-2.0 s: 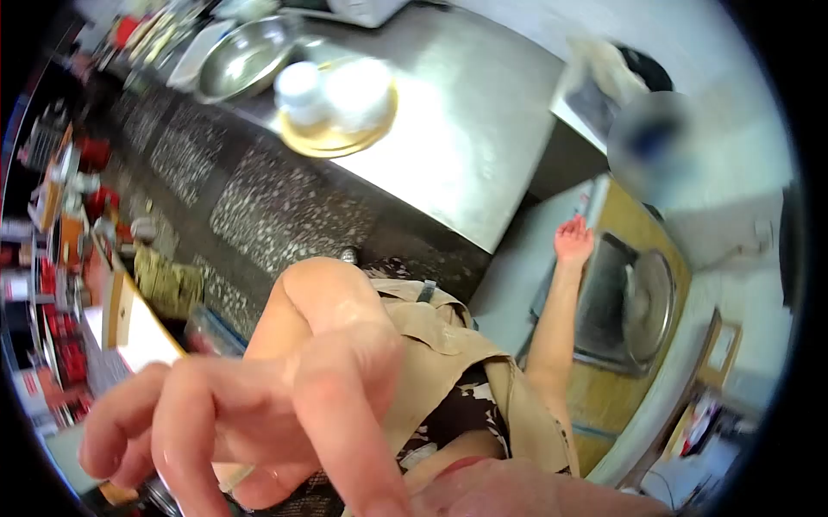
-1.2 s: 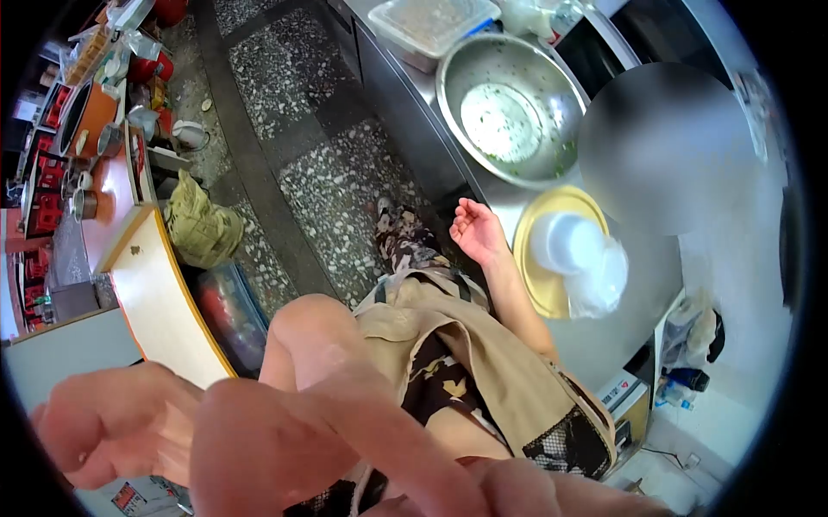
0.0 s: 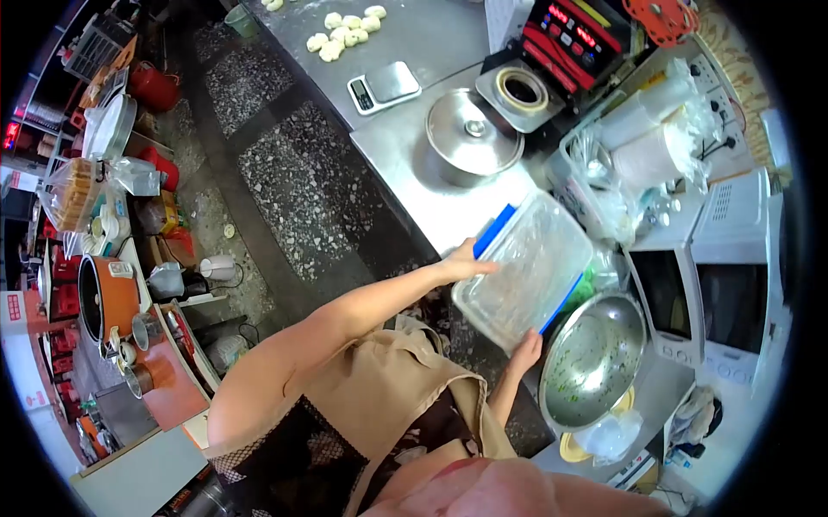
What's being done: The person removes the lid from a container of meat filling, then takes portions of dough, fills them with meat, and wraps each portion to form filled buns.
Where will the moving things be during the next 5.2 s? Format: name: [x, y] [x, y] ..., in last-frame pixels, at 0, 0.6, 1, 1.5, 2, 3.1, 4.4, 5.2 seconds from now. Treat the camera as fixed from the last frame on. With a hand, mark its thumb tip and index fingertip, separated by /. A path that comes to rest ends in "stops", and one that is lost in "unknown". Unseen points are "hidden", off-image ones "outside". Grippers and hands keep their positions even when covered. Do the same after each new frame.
clear plastic container of meat filling: [521, 274] [448, 267] [326, 156] [272, 22] [298, 3] stops
translucent plastic lid: [525, 269] [451, 260] [328, 150] [271, 17] outside outside outside outside
portion of white dough: [333, 21] [333, 21] [333, 21] [333, 21] [333, 21] [333, 21] [313, 4] outside
left hand: [492, 269]/[481, 246] [388, 260]/[393, 241] [275, 158]/[291, 149] [247, 24]/[250, 25] outside/[285, 2] outside outside outside
right hand: [531, 330]/[527, 328] [473, 303]/[491, 302] [352, 177]/[371, 185] [290, 16]/[304, 24] [317, 2]/[315, 12] outside/[316, 2] [314, 1]/[322, 2] outside

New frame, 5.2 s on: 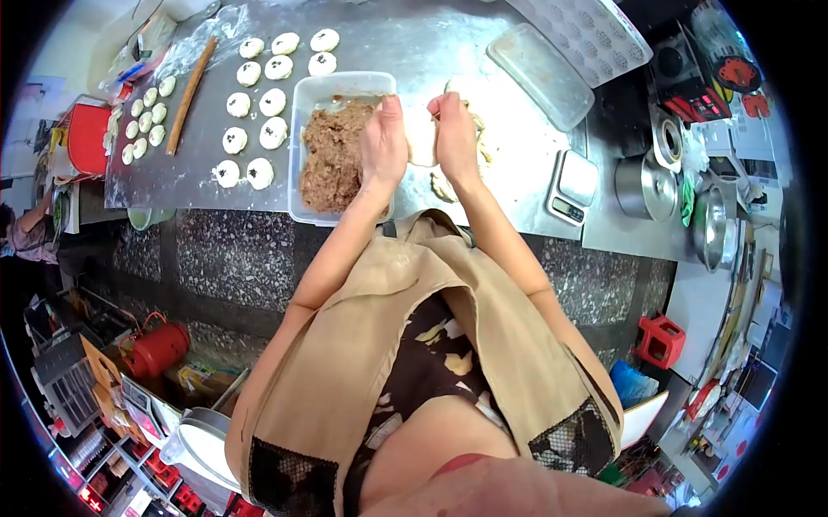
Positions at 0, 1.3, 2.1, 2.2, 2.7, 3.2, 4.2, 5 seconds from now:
portion of white dough: [420, 134] [413, 118] [405, 123] [409, 128] [393, 112] [380, 120] [400, 127] [384, 127]
left hand: [392, 99]/[407, 114] [383, 120]/[389, 91] [409, 112]/[400, 86] [399, 107]/[397, 88] [393, 114]/[387, 95] [375, 105]/[371, 88] [400, 124]/[396, 108] [384, 111]/[383, 94]
right hand: [442, 100]/[432, 115] [422, 120]/[401, 110] [417, 118]/[412, 109] [417, 122]/[412, 111] [411, 110]/[407, 94] [399, 116]/[395, 107] [412, 121]/[410, 108] [404, 116]/[399, 105]

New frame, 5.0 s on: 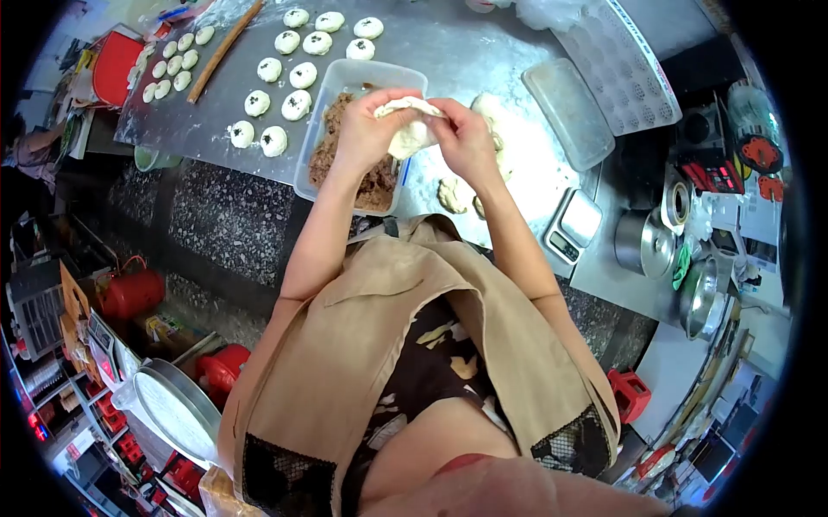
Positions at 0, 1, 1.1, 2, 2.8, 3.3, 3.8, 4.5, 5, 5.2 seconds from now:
metal spoon: hidden [391, 151] [391, 151] [391, 109] [408, 115] [357, 137] [394, 105] hidden hidden hidden
portion of white dough: [409, 123] [257, 220] [246, 217] [295, 179] [307, 154] [341, 137] [308, 123] [316, 124] [335, 136] [333, 134]
left hand: [413, 107]/[416, 91] [255, 210]/[247, 204] [244, 209]/[238, 203] [284, 169]/[292, 160] [290, 143]/[306, 135] [301, 111]/[342, 108] [262, 114]/[302, 103] [296, 115]/[314, 93] [332, 132]/[341, 104] [329, 119]/[332, 105]
right hand: [431, 116]/[428, 105] [401, 162]/[396, 149] [399, 176]/[390, 160] [389, 110]/[392, 106] [421, 108]/[412, 112] [379, 169]/[369, 151] [426, 121]/[419, 114] [351, 133]/[342, 110] [352, 134]/[358, 106] [353, 138]/[359, 114]

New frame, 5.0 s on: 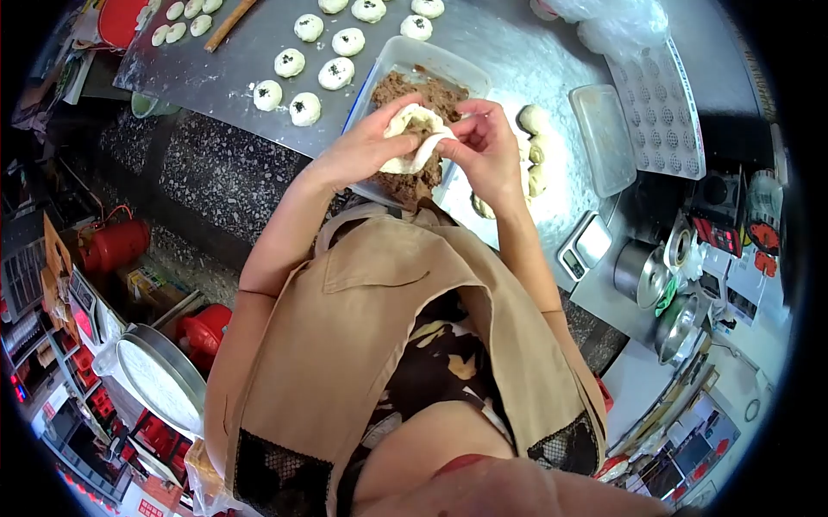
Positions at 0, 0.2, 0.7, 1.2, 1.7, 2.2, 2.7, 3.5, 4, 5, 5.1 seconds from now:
portion of white dough: [415, 138] [414, 136] [417, 144] [431, 135] [418, 131] [427, 159] [435, 133] [472, 139] [484, 121] [498, 48] [498, 48]
left hand: [418, 136]/[425, 102] [419, 122]/[418, 102] [422, 131]/[427, 116] [423, 113]/[435, 94] [456, 178]/[416, 124] [469, 211]/[478, 103] [489, 136]/[471, 133] [533, 145]/[530, 88] [535, 124]/[532, 72] [454, 46]/[436, 26] [446, 62]/[434, 40]
right hand: [437, 142]/[448, 111] [440, 149]/[447, 120] [439, 154]/[450, 144] [463, 140]/[468, 127] [443, 152]/[447, 121] [465, 177]/[450, 154] [510, 124]/[455, 99] [520, 110]/[486, 93] [551, 105]/[523, 77] [523, 64]/[537, 64] [534, 103]/[547, 105]

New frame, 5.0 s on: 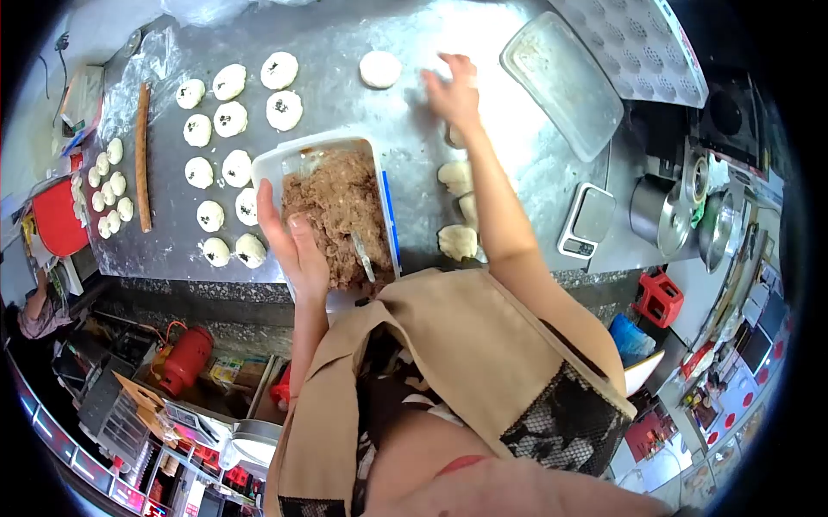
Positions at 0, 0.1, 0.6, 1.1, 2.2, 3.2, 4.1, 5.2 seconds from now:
portion of white dough: [457, 133] [466, 131] [360, 283] [328, 409] [322, 409] [327, 357] [336, 338] [325, 300]
left hand: [295, 213]/[267, 184] [306, 219]/[280, 191] [336, 291]/[327, 214] [260, 394]/[294, 352] [321, 393]/[286, 379] [321, 335]/[305, 318] [320, 312]/[312, 293] [324, 283]/[311, 252]
right hand: [417, 78]/[435, 62] [457, 113]/[476, 98] [384, 256]/[388, 212] [381, 357]/[352, 331] [340, 375]/[317, 346] [347, 317]/[330, 303] [357, 312]/[338, 303] [352, 288]/[348, 254]

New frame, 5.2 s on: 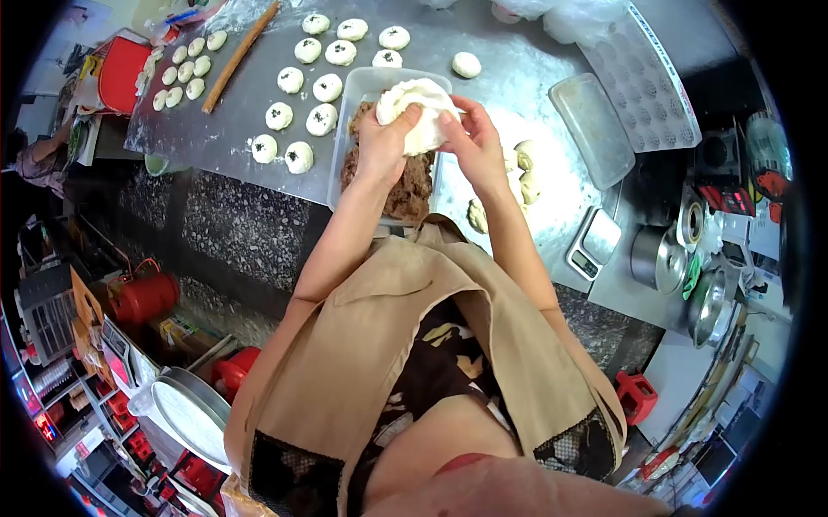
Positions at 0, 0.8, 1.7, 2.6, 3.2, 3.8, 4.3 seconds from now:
metal spoon: hidden [435, 135] [415, 139] [427, 127] [414, 162] [442, 151] [424, 153]
portion of white dough: [418, 114] [315, 168] [374, 161] [375, 145] [383, 156] [345, 151] [306, 173]
left hand: [419, 108]/[416, 91] [300, 161]/[306, 149] [333, 146]/[367, 133] [322, 131]/[369, 120] [326, 137]/[380, 129] [295, 139]/[337, 121] [267, 170]/[299, 146]
right hand: [439, 119]/[440, 105] [424, 134]/[424, 131] [454, 129]/[433, 131] [468, 166]/[460, 149] [447, 198]/[442, 191] [467, 177]/[462, 166] [425, 157]/[425, 151]

